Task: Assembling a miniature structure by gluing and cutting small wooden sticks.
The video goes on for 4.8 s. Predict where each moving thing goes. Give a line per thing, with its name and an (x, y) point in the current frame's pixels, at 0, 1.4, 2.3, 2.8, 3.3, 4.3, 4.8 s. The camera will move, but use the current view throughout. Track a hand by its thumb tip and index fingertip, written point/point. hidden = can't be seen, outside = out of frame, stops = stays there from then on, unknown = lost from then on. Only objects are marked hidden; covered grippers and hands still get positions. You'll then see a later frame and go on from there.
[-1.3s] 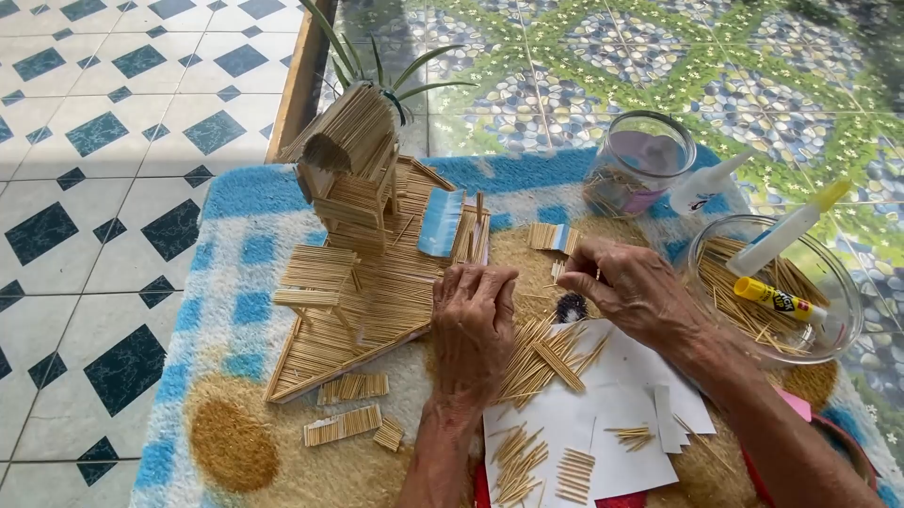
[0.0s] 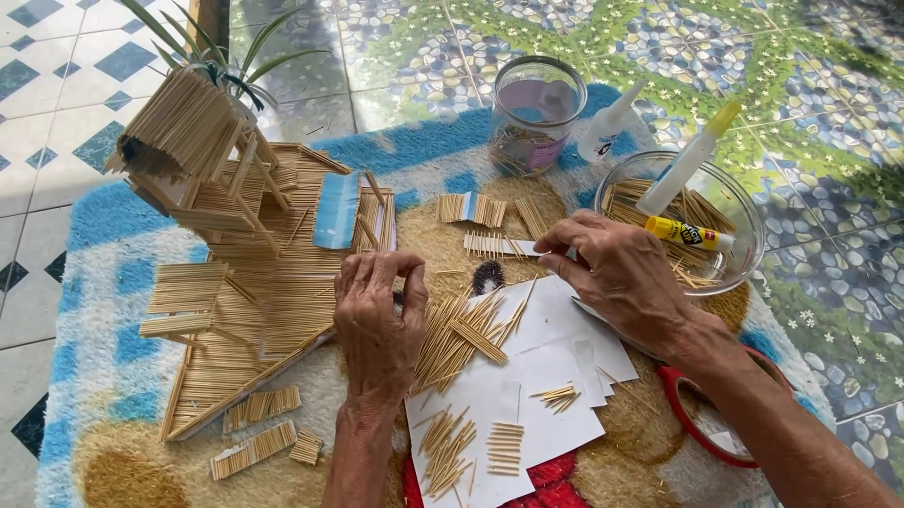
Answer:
left hand: (422, 263)/(421, 271) (413, 268)/(412, 264) stops
right hand: (543, 258)/(546, 256) (506, 295)/(502, 290) (439, 416)/(429, 412) (454, 415)/(450, 413) (452, 422)/(446, 420) (568, 387)/(567, 382) (580, 382)/(578, 375)

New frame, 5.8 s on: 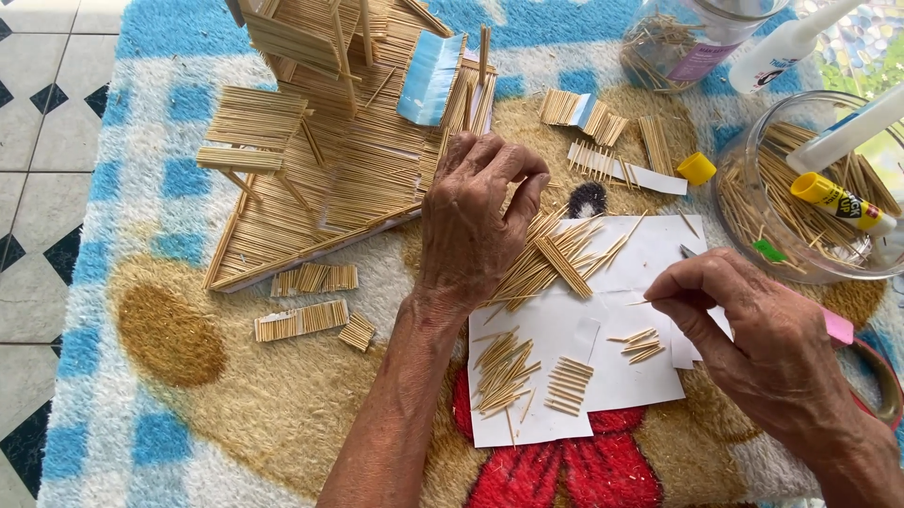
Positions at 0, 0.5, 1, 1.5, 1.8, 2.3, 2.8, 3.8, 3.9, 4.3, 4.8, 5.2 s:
small bunch of short wooden sticks: (640, 302) (582, 189) (568, 175) (566, 182) (562, 177) (561, 175) (561, 169) (567, 168) (566, 172) (560, 164) stops
left hand: (542, 179)/(543, 176) (573, 200)/(575, 192) (562, 186)/(560, 175) (563, 191)/(562, 181) (557, 188)/(558, 179) (560, 190)/(556, 180) (557, 189)/(556, 168) (563, 187)/(555, 185) (565, 189)/(556, 184) (557, 174)/(549, 169) stops
right hand: (667, 313)/(666, 300) (595, 198)/(603, 170) (602, 306)/(595, 293) (580, 348)/(567, 335) (506, 336)/(506, 329) (509, 333)/(486, 307) (557, 265)/(556, 276) (583, 165)/(583, 151) (578, 164)/(580, 147) (571, 161)/(577, 152) (571, 162)/(570, 156) (564, 163)/(566, 151)

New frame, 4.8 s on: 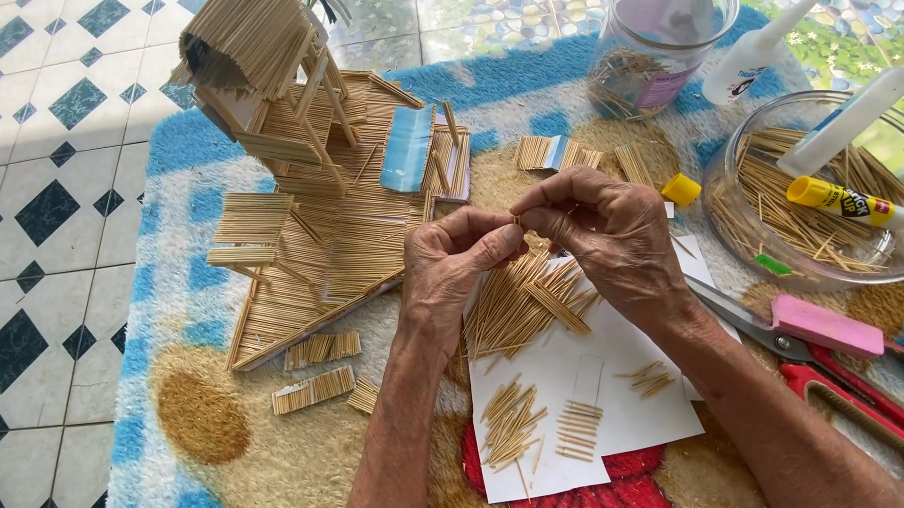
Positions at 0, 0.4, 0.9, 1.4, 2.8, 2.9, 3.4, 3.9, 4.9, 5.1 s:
right hand: (526, 218)/(527, 212) (520, 221)/(521, 209) (525, 240)/(519, 211) (535, 246)/(533, 199) (632, 254)/(627, 236) (592, 228)/(592, 215) (541, 228)/(544, 235) (529, 239)/(539, 227) (515, 255)/(529, 253) (523, 247)/(525, 244)

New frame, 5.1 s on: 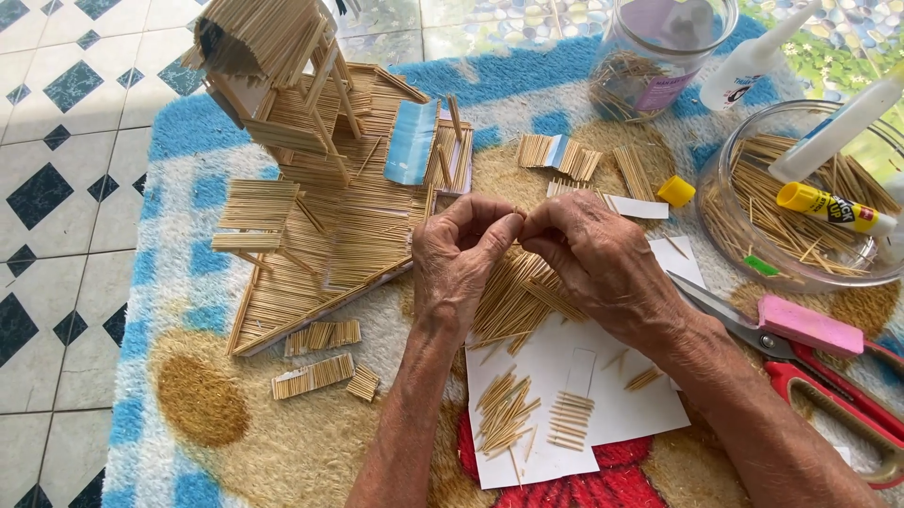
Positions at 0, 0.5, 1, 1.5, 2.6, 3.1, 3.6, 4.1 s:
right hand: (528, 239)/(530, 236) (541, 221)/(550, 203) (531, 218)/(539, 205) (530, 227)/(534, 205) (514, 240)/(514, 206) (513, 250)/(515, 190) (511, 246)/(510, 199) (511, 241)/(511, 202)

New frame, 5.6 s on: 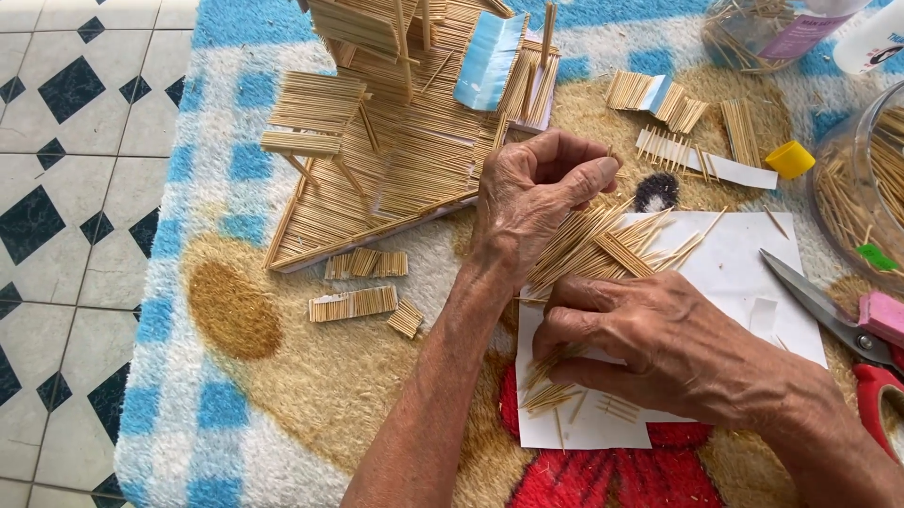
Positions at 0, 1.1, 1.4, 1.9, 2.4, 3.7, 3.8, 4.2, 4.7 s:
small bunch of short wooden sticks: (614, 158) (626, 176) (643, 183) (644, 182) (639, 182) (649, 196) (651, 193) (648, 190) (642, 190)
thin wooden toothpick: hidden (647, 205) (649, 201) (654, 195) (683, 174) (682, 170) (677, 167) (661, 178) hidden
left hand: (611, 180)/(604, 164) (622, 195)/(619, 177) (641, 202)/(634, 182) (641, 203)/(634, 184) (638, 201)/(630, 183) (646, 215)/(647, 197) (647, 215)/(648, 193) (646, 214)/(644, 199) (639, 212)/(638, 193)
right hand: (561, 376)/(558, 363) (671, 217)/(673, 213) (671, 200)/(677, 188) (665, 197)/(674, 177) (709, 171)/(725, 155) (726, 163)/(718, 160) (704, 171)/(715, 155) (675, 184)/(690, 165) (641, 203)/(658, 177)

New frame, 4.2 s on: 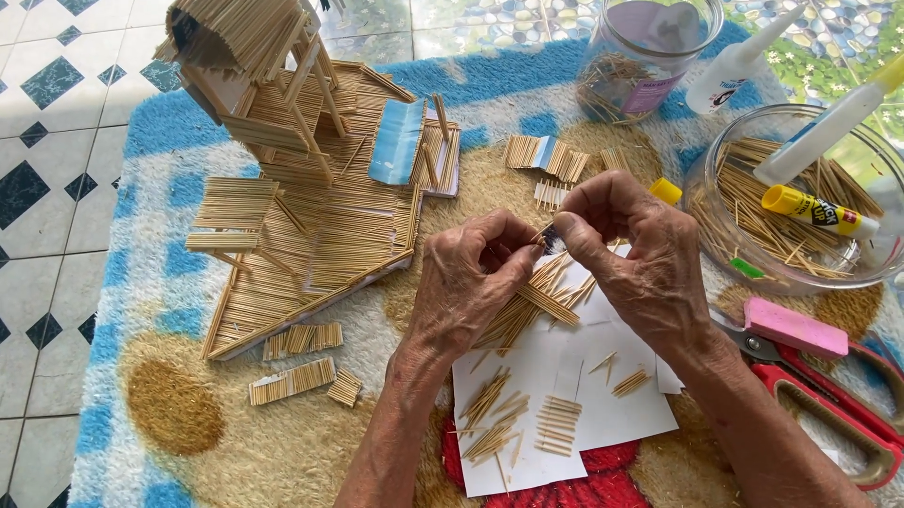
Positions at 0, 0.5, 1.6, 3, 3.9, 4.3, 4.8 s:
blue-backed stick roof panel: (397, 141) (397, 141) (397, 141) (397, 141) (416, 160) (431, 104) (505, 100)
small bunch of short wooden sticks: (540, 241) (534, 242) (521, 228) (514, 230) (527, 237) stops
left hand: (542, 262)/(537, 249) (536, 260)/(532, 244) (522, 246)/(517, 229) (516, 232)/(510, 229) (525, 249)/(520, 242) stops
right hand: (557, 235)/(567, 218) (535, 254)/(543, 230) (514, 261)/(516, 220) (518, 117)/(523, 123) (427, 121)/(441, 113) (455, 67)/(459, 59) (531, 119)/(512, 97)

